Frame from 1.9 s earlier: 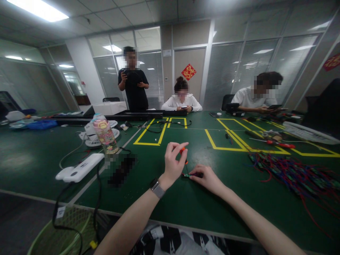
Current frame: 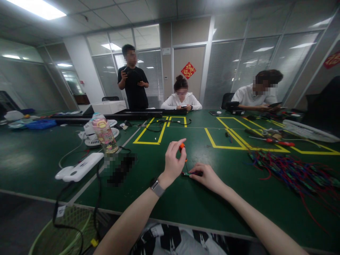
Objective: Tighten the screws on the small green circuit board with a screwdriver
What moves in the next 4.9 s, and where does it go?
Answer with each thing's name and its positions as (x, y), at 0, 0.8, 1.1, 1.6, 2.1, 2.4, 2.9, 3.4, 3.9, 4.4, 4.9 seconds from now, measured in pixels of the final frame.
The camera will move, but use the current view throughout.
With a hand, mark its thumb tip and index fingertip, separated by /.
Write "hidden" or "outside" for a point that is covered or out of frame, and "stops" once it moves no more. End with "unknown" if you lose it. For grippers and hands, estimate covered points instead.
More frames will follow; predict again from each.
left hand: (183, 148)/(187, 141) (186, 149)/(189, 143) (186, 150)/(189, 142) (185, 149)/(189, 141) (186, 150)/(190, 142) (187, 150)/(189, 143) (188, 150)/(190, 143) (187, 151)/(190, 142) (192, 153)/(189, 143) (190, 152)/(191, 142) (188, 152)/(192, 142)

